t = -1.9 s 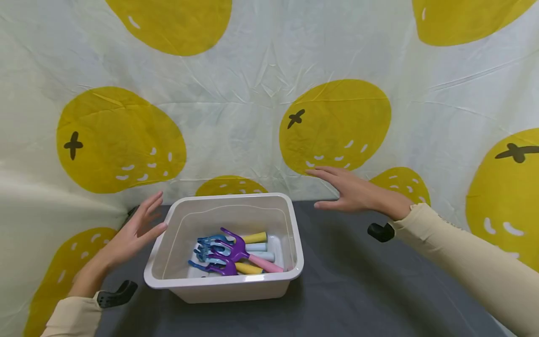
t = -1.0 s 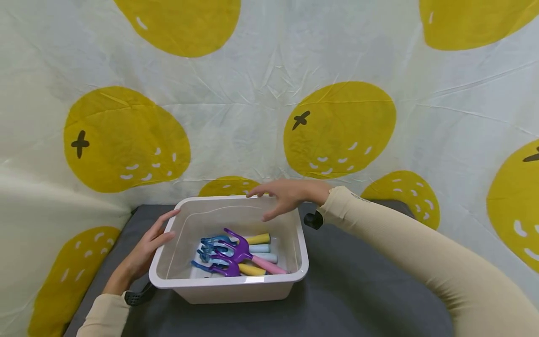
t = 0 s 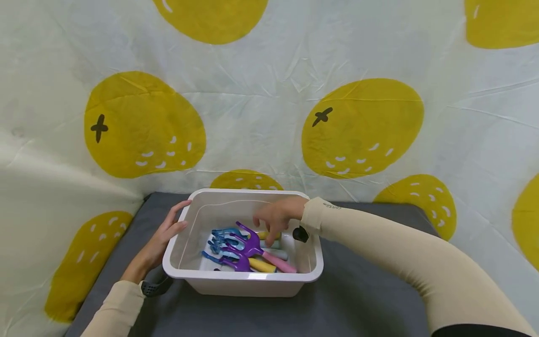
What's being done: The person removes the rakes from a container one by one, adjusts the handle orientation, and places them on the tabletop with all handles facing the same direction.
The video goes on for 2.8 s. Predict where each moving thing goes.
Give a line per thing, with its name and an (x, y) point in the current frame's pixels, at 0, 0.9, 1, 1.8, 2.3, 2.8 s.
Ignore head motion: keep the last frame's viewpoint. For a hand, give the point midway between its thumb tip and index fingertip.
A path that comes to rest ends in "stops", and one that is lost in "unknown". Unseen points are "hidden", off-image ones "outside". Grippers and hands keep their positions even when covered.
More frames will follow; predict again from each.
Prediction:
purple rake with pink handle: (262, 253) (249, 253) (249, 254) (248, 246) (249, 237) (259, 211)
right hand: (266, 239) (259, 253) (258, 254) (258, 249) (259, 241) (268, 219)

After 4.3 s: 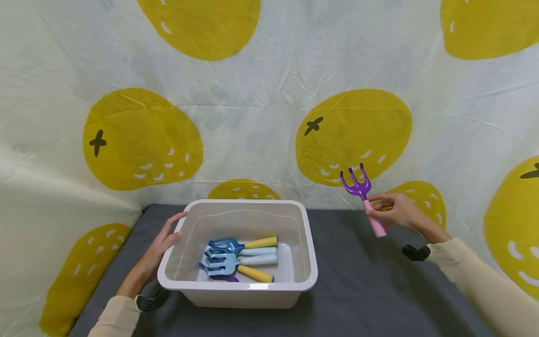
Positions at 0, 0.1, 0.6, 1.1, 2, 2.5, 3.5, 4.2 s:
purple rake with pink handle: (365, 201) (369, 204) (380, 220) (384, 230) (384, 234) stops
right hand: (374, 208) (378, 212) (388, 226) (392, 237) (393, 241) (392, 226) (347, 179) (282, 194)

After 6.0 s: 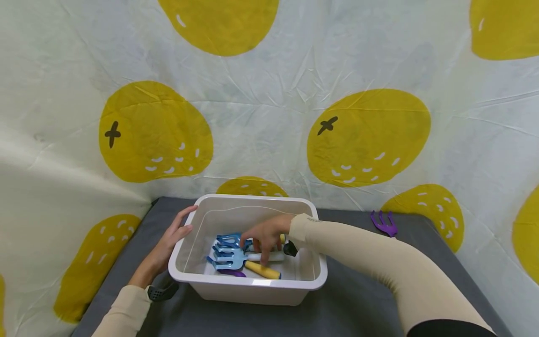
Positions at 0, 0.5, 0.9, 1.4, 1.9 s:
light blue rake with pale handle: (248, 257) (248, 257) (248, 256) (251, 240) (268, 212)
right hand: (256, 258) (262, 258) (262, 259) (265, 243) (282, 216)

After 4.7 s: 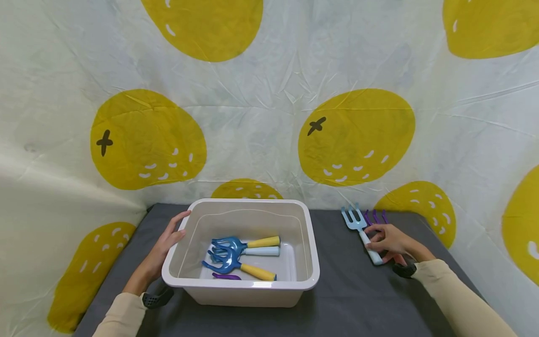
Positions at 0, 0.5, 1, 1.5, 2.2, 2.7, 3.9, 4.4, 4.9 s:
right hand: (371, 240) (373, 242) (373, 243) (373, 238) (349, 196) (302, 194) (247, 246) (254, 250) (261, 249)

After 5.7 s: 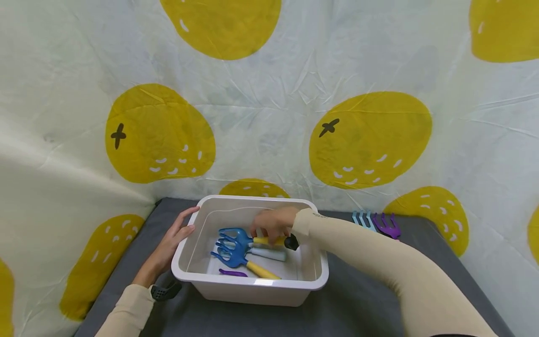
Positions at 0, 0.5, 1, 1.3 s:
blue rake with yellow handle: (253, 240) (248, 236) (243, 231) (250, 221)
right hand: (266, 244) (261, 238) (256, 235) (263, 228)

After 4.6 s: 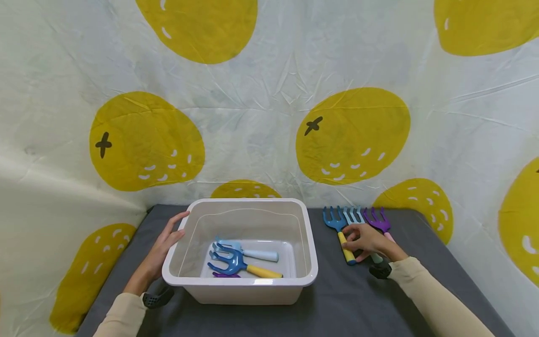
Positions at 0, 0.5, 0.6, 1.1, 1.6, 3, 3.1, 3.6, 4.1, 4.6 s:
blue rake with yellow handle: (340, 233) (340, 233) (340, 232) (328, 223) stops
right hand: (349, 240) (349, 242) (349, 242) (349, 239) (344, 219) (281, 193) (275, 198) (253, 231) (252, 258) (257, 270)

